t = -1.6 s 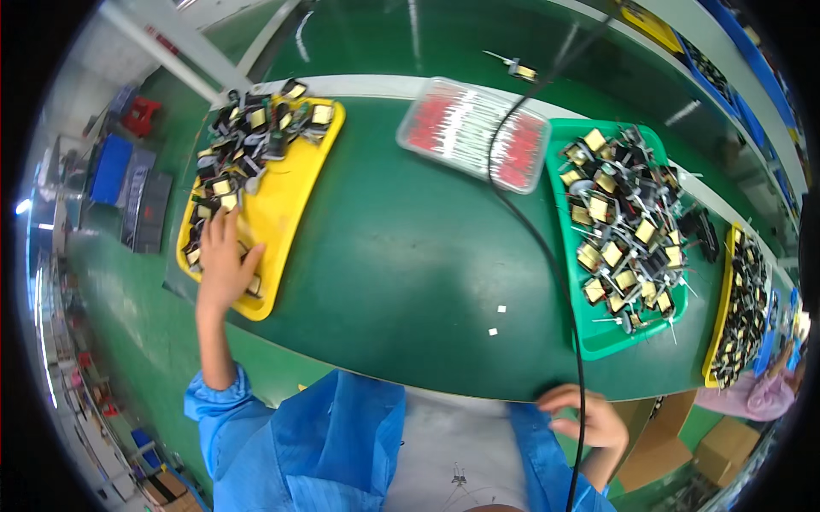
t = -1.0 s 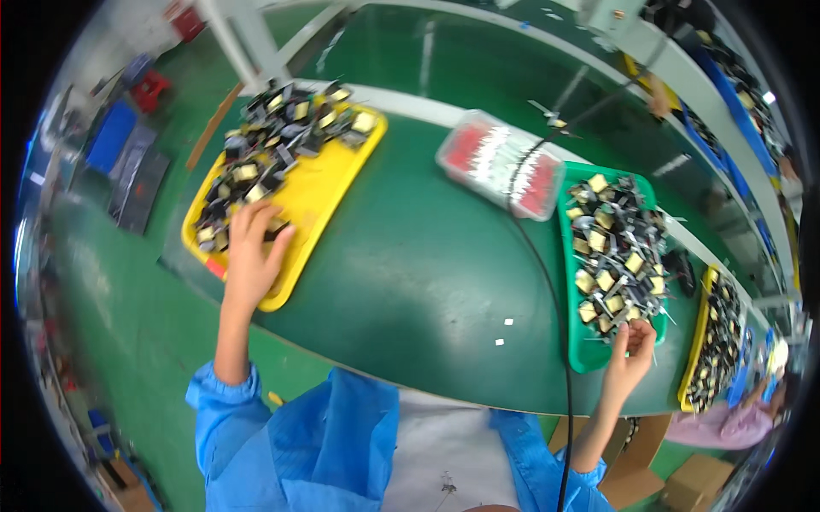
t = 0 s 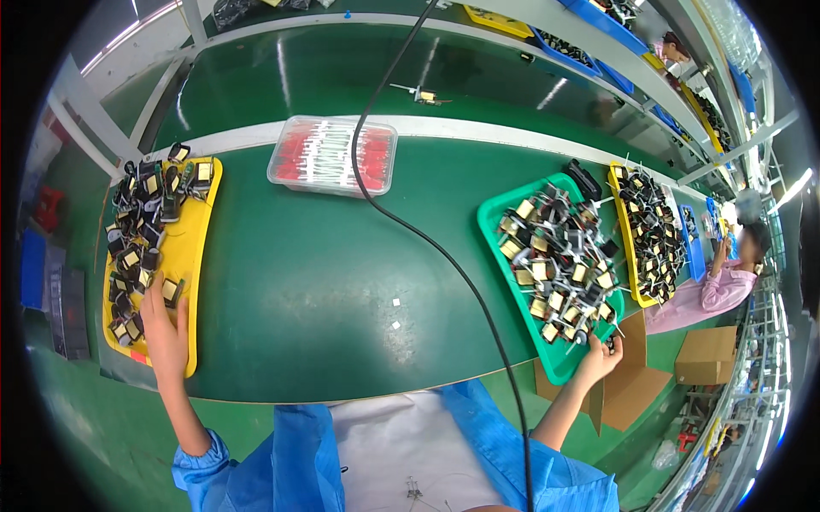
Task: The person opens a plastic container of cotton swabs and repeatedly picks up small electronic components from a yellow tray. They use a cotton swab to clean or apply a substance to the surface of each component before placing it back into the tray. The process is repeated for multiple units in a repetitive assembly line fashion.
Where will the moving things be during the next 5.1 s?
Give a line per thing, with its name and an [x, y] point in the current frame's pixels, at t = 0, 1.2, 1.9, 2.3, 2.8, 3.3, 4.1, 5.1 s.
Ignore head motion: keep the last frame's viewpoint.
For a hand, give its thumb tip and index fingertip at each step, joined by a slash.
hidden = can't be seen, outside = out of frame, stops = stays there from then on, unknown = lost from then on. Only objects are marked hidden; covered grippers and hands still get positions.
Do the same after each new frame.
green tray of components: [553, 271] [586, 267] stops
black oblong object: [583, 180] [571, 146] outside hidden hidden hidden hidden hidden
clear container of red-wired white sticks: [333, 159] [333, 159] [333, 159] [333, 159] [333, 159] [333, 159] [357, 171] [338, 225]
clear plastic lid: [333, 152] [333, 152] [333, 152] [333, 152] [333, 152] [333, 152] [356, 167] [343, 220]
left hand: [176, 300]/[159, 275] [184, 298]/[166, 274] [185, 295]/[167, 273] [187, 296]/[168, 274] [186, 293]/[167, 272] [294, 201]/[254, 156] [313, 227]/[299, 194] [359, 287]/[268, 187]
right hand: [594, 336]/[617, 335] [577, 147]/[576, 143] outside [473, 193]/[482, 187] [380, 316]/[379, 287] [412, 193]/[429, 197] [315, 219]/[319, 172] [321, 286]/[332, 230]

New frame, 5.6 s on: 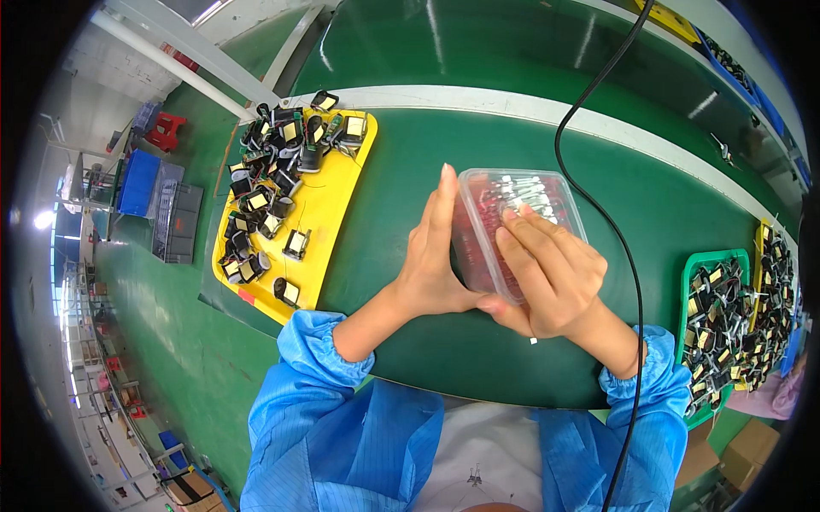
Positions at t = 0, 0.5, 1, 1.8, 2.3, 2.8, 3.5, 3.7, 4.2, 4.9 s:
clear container of red-wired white sticks: [516, 238] [515, 236] [511, 233] [509, 205] [504, 250] [481, 287] stops
clear plastic lid: [525, 234] [523, 232] [531, 222] [681, 142] [650, 136] [641, 162] [641, 208] stops
black component with grey cap: [297, 243] [297, 243] [297, 243] [297, 243] [297, 243] [297, 243] [297, 243] [297, 243] [297, 231] [431, 232]
white stick with red wires: hidden hidden hidden hidden hidden hidden [529, 259] [525, 259] [526, 260] [554, 254]
left hand: [511, 299]/[442, 169] [506, 296]/[441, 169] [494, 283]/[438, 168] [480, 256]/[432, 137] [460, 291]/[448, 178] [442, 325]/[422, 216] [301, 259]/[283, 247] [314, 245]/[292, 235] [316, 225]/[289, 218] [396, 206]/[427, 187]
right hand: [480, 290]/[510, 235] [484, 292]/[511, 237] [516, 251]/[543, 232] [758, 147]/[732, 145] [692, 154]/[687, 160] [687, 201]/[688, 189] [568, 260]/[577, 253] [541, 266]/[548, 261] [543, 265]/[549, 255] [550, 277]/[539, 245]

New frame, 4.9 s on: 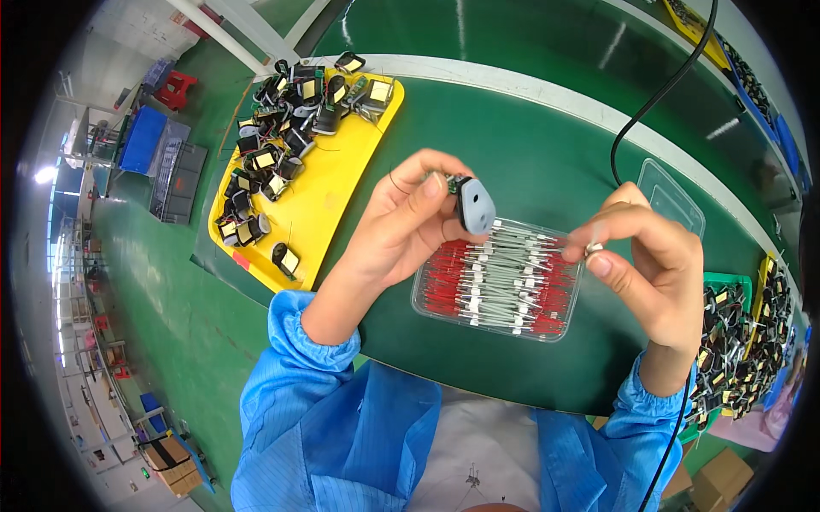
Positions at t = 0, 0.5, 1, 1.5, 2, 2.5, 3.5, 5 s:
black component with grey cap: [471, 205] [514, 213] [489, 250] [497, 274] [500, 278] [499, 267] [496, 258] [504, 259]
white stick with red wires: [593, 248] [650, 231] [643, 288] [606, 320] [599, 320] [568, 335] [547, 340] [550, 277]
left hand: [428, 174]/[462, 159] [482, 197]/[503, 144] [478, 306]/[471, 224] [488, 317]/[504, 256] [488, 320]/[509, 261] [487, 312]/[505, 249] [487, 307]/[498, 241] [513, 303]/[518, 244]
right hand: [585, 272]/[580, 236] [636, 252]/[644, 213] [612, 323]/[645, 272] [574, 340]/[623, 312] [566, 336]/[616, 313] [542, 348]/[589, 350] [532, 345]/[566, 357] [541, 285]/[549, 266]

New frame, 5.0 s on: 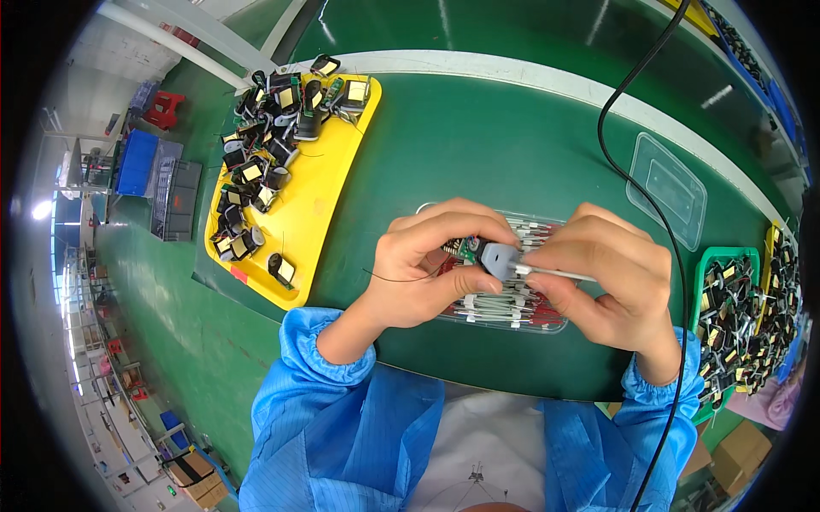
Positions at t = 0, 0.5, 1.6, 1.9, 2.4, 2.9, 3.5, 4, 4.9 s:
black component with grey cap: [488, 257] [489, 256] [494, 236] [491, 232] [500, 226] [431, 74] [481, 19] stops
white stick with red wires: [541, 271] [536, 269] [545, 229] [543, 230] [548, 217] [470, 51] [510, 16] stops
black component with grey cap: [356, 92] [356, 92] [356, 92] [356, 92] [356, 92] [356, 92] [356, 92] [343, 80] [450, 157]
left hand: [505, 300]/[506, 238] [499, 288]/[507, 236] [501, 261]/[498, 218] [498, 255]/[495, 214] [489, 246]/[498, 212] [453, 63]/[441, 57] [426, 37]/[405, 41] [358, 76]/[346, 75] [416, 151]/[451, 132]
right hand: [533, 280]/[539, 260] [523, 269]/[534, 255] [523, 238]/[529, 226] [517, 235]/[526, 227] [513, 230]/[520, 219] [574, 179]/[572, 179] [566, 204]/[573, 202] [563, 208]/[570, 203] [575, 239]/[580, 236]

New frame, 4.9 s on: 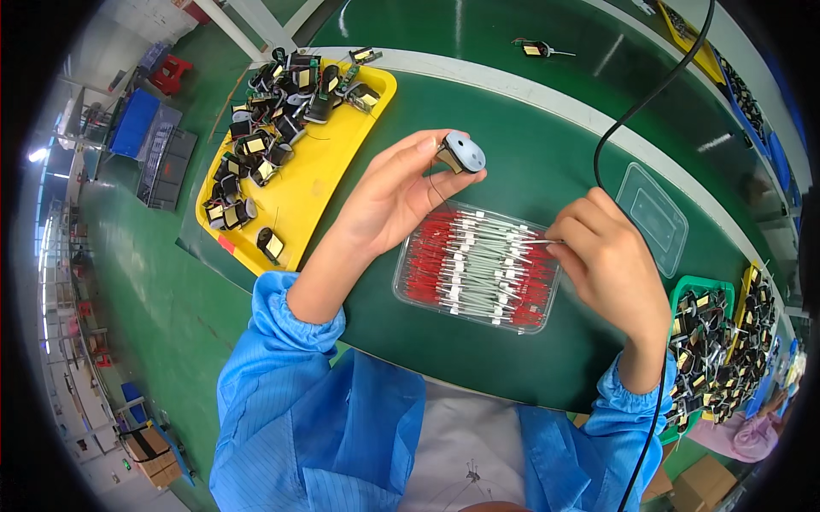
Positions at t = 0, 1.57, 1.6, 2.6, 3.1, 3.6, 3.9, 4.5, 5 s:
black component with grey cap: [461, 154] [481, 238] [477, 244] [448, 276] [476, 231] [476, 248] [477, 252] stops
white stick with red wires: [543, 242] [572, 237] [570, 237] [586, 241] [601, 220] [587, 276] [581, 276] [539, 282] [532, 261]
left hand: [426, 146]/[459, 135] [484, 256]/[497, 225] [486, 257]/[499, 229] [484, 298]/[485, 295] [486, 266]/[482, 210] [481, 295]/[479, 227] [481, 294]/[480, 232] [482, 292]/[481, 232] [493, 291]/[487, 229]
right hand: [560, 248]/[565, 245] [557, 254]/[558, 221] [555, 252]/[556, 220] [589, 244]/[579, 223] [622, 243]/[606, 210] [571, 292]/[597, 258] [566, 290]/[587, 259] [544, 295]/[565, 280] [524, 266]/[535, 247]

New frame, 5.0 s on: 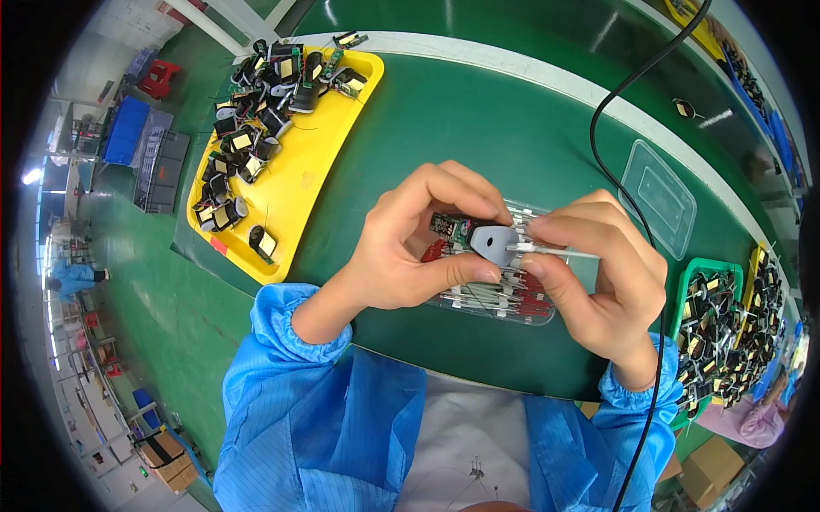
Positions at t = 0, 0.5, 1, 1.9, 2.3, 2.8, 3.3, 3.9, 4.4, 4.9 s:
black component with grey cap: [484, 242] [484, 265] [484, 244] [490, 223] [489, 227] [501, 227] [496, 252] [465, 111] [548, 37] [548, 37]
white stick with red wires: [539, 250] [523, 275] [534, 256] [543, 228] [539, 245] [548, 235] [543, 272] [507, 107] [536, 19] [536, 19]
left hand: [497, 284]/[488, 216] [492, 309]/[488, 243] [500, 288]/[487, 224] [503, 261]/[483, 203] [503, 267]/[480, 210] [500, 274]/[487, 212] [501, 279]/[476, 228] [472, 125]/[461, 115] [501, 12]/[479, 19] [270, 168]/[258, 156]
right hand: [531, 255]/[542, 235] [521, 284]/[528, 260] [510, 260]/[526, 241] [524, 239]/[536, 219] [518, 241]/[533, 232] [521, 244]/[539, 226] [514, 265]/[532, 252] [607, 203]/[620, 183] [682, 203]/[692, 194] [573, 225]/[583, 223]

